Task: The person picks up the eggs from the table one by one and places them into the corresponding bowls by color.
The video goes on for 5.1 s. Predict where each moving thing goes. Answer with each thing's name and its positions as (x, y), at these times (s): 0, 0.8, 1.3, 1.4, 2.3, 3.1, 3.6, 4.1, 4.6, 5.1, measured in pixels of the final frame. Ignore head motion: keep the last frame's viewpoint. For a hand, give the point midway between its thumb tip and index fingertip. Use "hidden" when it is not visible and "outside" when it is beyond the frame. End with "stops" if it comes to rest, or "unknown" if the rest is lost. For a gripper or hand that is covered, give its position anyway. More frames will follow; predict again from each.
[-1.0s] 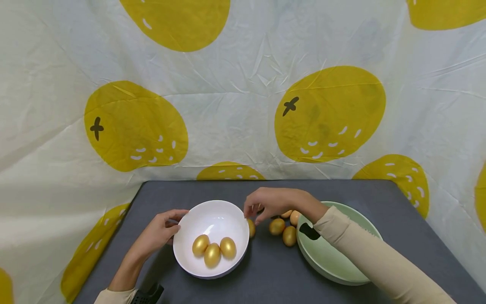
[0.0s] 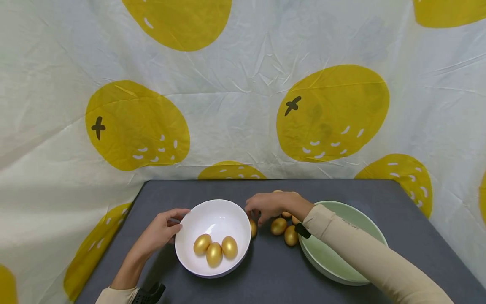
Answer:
golden egg: (253, 228) (261, 229) (263, 231) (262, 231) (261, 226) (260, 218) (256, 214) (248, 218) (243, 226) (240, 230)
right hand: (259, 226) (266, 228) (266, 233) (267, 233) (266, 229) (264, 222) (259, 218) (252, 222) (247, 230) (244, 235)

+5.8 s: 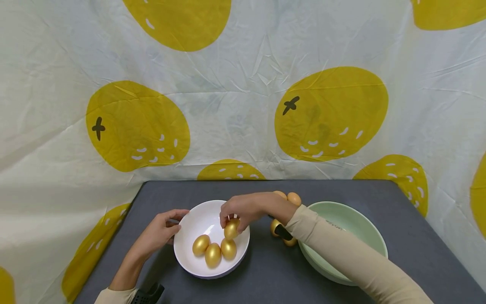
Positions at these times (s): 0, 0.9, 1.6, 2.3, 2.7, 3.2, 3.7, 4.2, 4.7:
golden egg: (232, 229) (228, 230) (229, 228) (212, 231) stops
right hand: (236, 233) (232, 233) (234, 233) (240, 216) (260, 214) (274, 219) (282, 227) (279, 227) (275, 230)

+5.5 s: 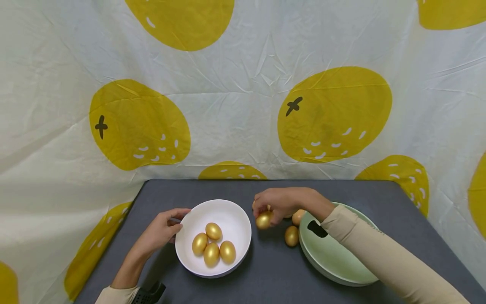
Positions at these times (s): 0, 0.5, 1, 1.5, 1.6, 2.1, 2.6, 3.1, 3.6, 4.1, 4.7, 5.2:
golden egg: (264, 220) (258, 216) (247, 217) (238, 224) (237, 225) (237, 228) (239, 229) (239, 229) (229, 233) stops
right hand: (270, 224) (263, 220) (250, 221) (242, 229) (241, 230) (241, 232) (243, 235) (243, 235) (242, 230) (254, 224) (279, 228) (288, 232)

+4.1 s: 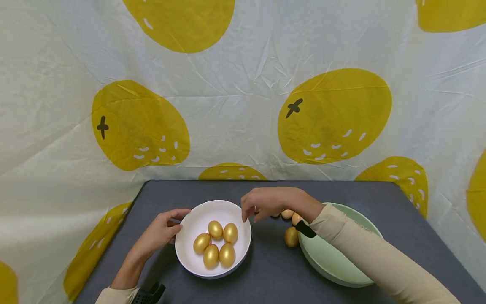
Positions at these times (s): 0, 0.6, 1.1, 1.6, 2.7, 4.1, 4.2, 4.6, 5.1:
golden egg: (292, 236) (292, 236) (292, 236) (292, 236) (282, 236) (270, 229) (269, 228) (264, 224) (256, 222)
right hand: (254, 224) (280, 229) (288, 233) (291, 234) (288, 238) (275, 233) (274, 232) (269, 227) (260, 225)

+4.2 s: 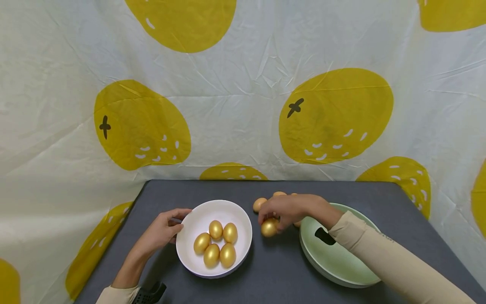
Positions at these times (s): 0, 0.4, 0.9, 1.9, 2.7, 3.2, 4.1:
golden egg: (270, 227) (265, 222) (257, 221) (242, 224) (240, 229) (240, 233) (231, 247)
right hand: (275, 232) (270, 227) (261, 225) (247, 228) (245, 232) (246, 237) (253, 224)

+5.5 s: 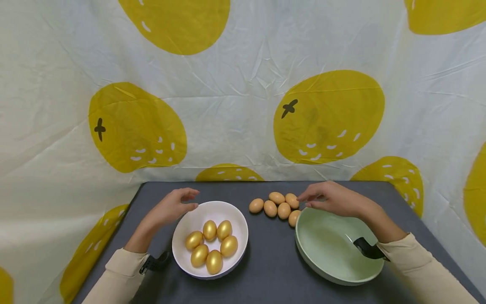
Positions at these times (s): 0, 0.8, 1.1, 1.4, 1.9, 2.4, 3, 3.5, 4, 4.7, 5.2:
brown egg: (256, 205) (256, 205) (256, 205) (256, 205) (256, 205) (256, 205) (255, 207) (254, 207) (249, 194) (250, 197) (260, 204)
left hand: (203, 200) (230, 191) (241, 191) (251, 194) (259, 198) (264, 203) (263, 206) (261, 207) (258, 193) (258, 196) (269, 204)
right hand: (307, 206) (348, 209) (352, 211) stops

